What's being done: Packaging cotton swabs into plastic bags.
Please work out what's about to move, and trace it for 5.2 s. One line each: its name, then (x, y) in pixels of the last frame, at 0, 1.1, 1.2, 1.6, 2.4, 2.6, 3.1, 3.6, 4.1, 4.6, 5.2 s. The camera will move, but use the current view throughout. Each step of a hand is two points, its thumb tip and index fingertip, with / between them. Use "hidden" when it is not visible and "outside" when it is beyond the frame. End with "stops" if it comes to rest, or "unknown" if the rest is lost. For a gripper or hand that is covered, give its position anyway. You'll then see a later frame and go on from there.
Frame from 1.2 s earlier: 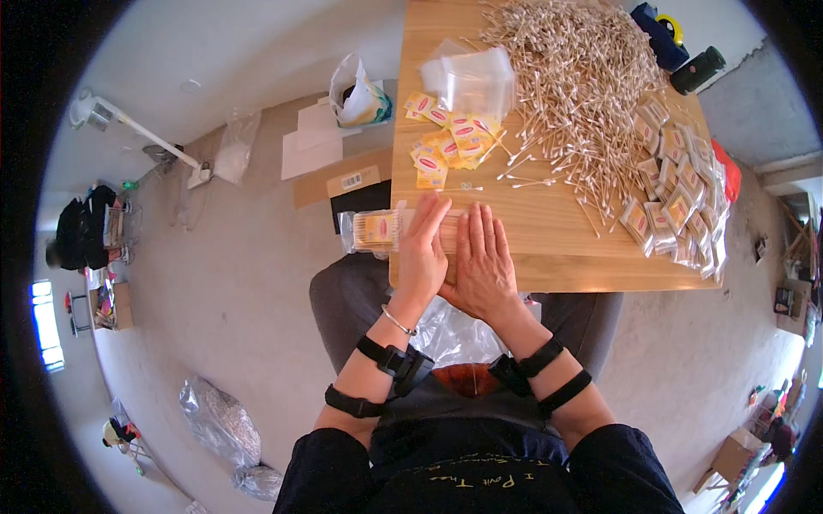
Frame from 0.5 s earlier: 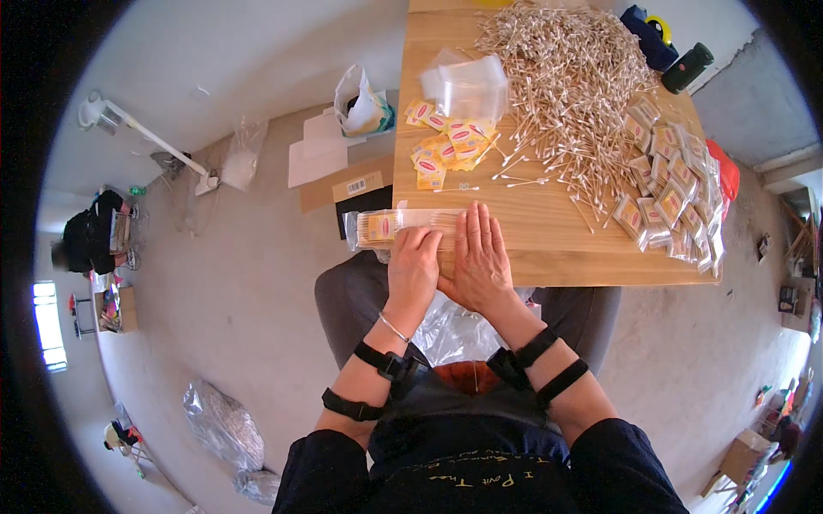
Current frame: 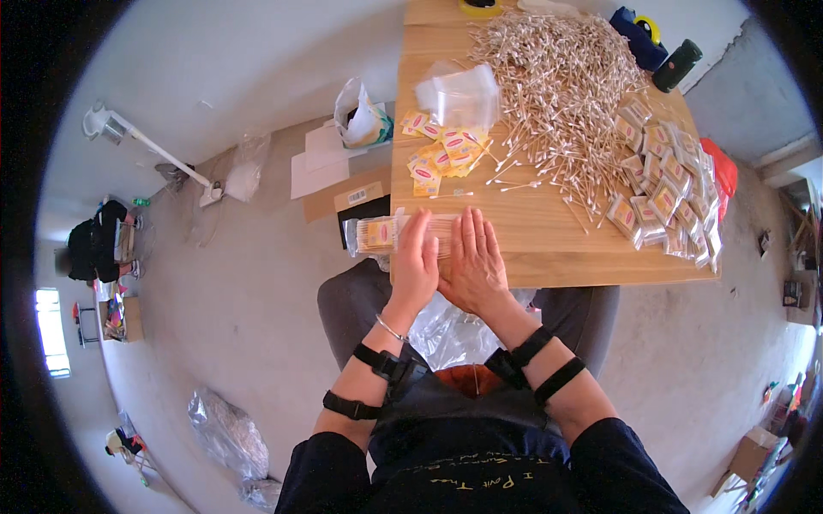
aligned bundle of cotton swabs: (444, 235) (430, 235) (429, 235) (428, 236) (413, 237) (409, 238) (417, 235) hidden hidden hidden hidden
left hand: (436, 239)/(431, 217) (394, 227)/(414, 197) (394, 227)/(414, 197) (400, 226)/(416, 199) (367, 221)/(374, 205) (366, 221)/(373, 204) (345, 217)/(366, 197) (357, 219)/(365, 200) (383, 225)/(389, 225) stops

